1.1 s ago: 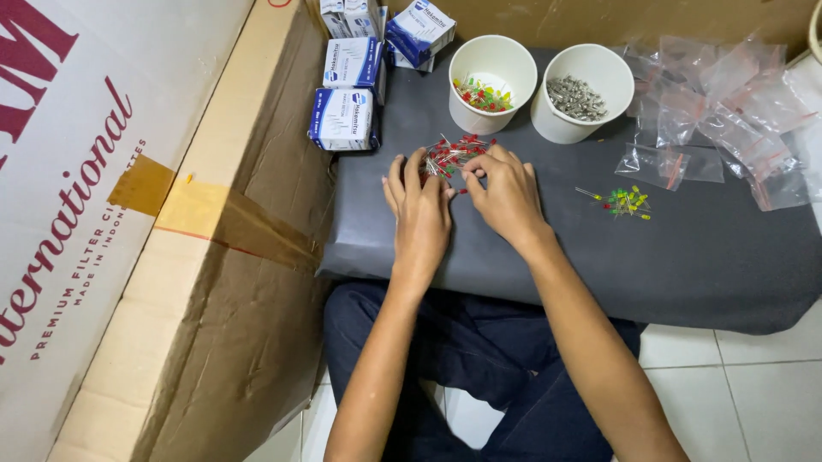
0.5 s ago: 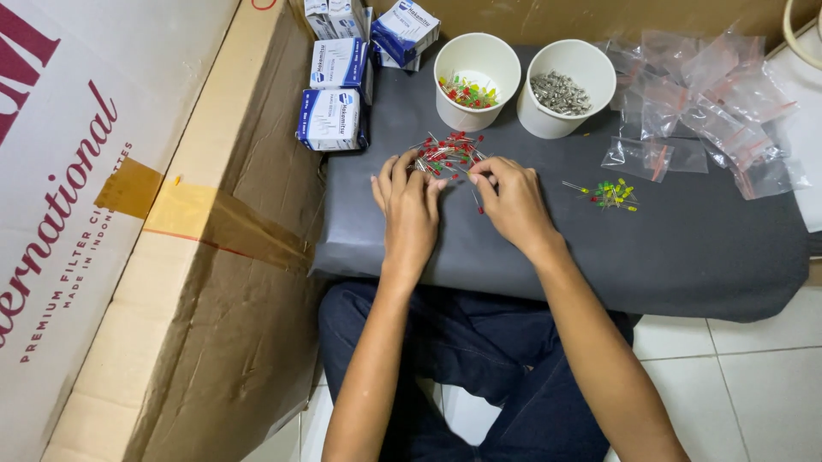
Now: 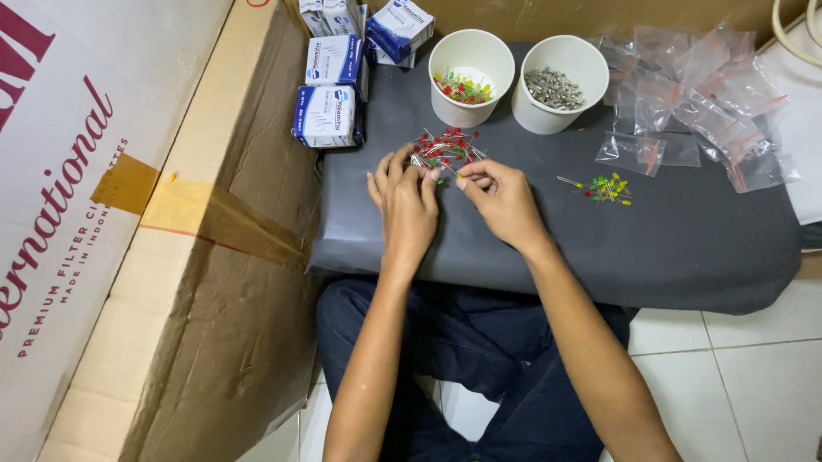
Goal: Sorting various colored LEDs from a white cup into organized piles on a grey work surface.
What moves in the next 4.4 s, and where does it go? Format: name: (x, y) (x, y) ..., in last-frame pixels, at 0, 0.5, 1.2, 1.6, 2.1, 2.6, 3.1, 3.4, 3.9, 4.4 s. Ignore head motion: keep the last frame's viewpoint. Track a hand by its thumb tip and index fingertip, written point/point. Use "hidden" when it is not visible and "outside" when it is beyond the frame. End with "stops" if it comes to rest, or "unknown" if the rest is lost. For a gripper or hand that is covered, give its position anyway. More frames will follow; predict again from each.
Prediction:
yellow LED: hidden (458, 176) (464, 175) (496, 167) (498, 178) (559, 185) (644, 192) (631, 191) hidden hidden
green LED: (441, 182) (447, 176) (447, 185) (447, 190) (461, 191) (537, 179) (614, 189) (604, 189) hidden hidden
left hand: (438, 173)/(429, 184) (443, 169)/(436, 180) (443, 169)/(437, 177) (427, 178)/(431, 161) (466, 201)/(461, 197) (539, 184)/(530, 181) (613, 198)/(609, 195) (587, 180)/(584, 178) (588, 201)/(589, 190) (588, 194)/(585, 191)
right hand: (463, 183)/(460, 172) (460, 178)/(464, 169) (465, 176)/(470, 168) (499, 170)/(500, 164) (500, 182)/(498, 175) (560, 188)/(557, 181) (647, 195)/(647, 187) (639, 193)/(633, 184) (634, 198)/(629, 187) (643, 196)/(636, 188)

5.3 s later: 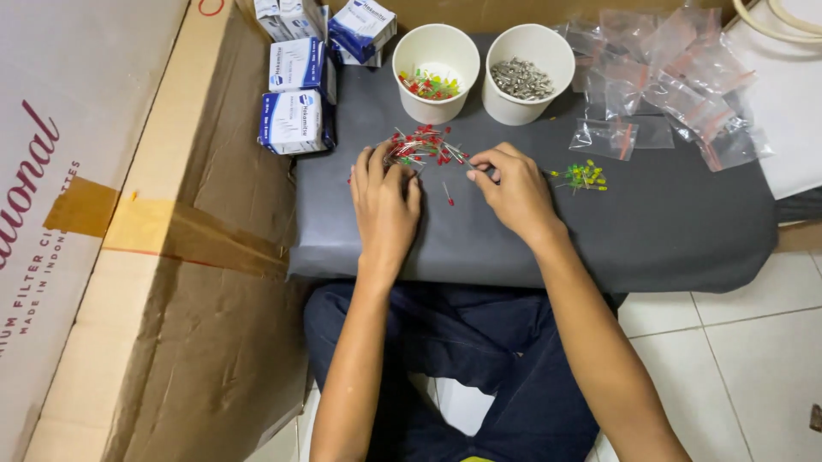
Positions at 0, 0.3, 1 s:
green LED: hidden (430, 172) (551, 176)
left hand: (415, 184)/(409, 178) (434, 181)/(429, 172) (552, 180)/(546, 173)
right hand: (478, 174)/(474, 163) (476, 172)/(477, 169) (569, 175)/(573, 175)

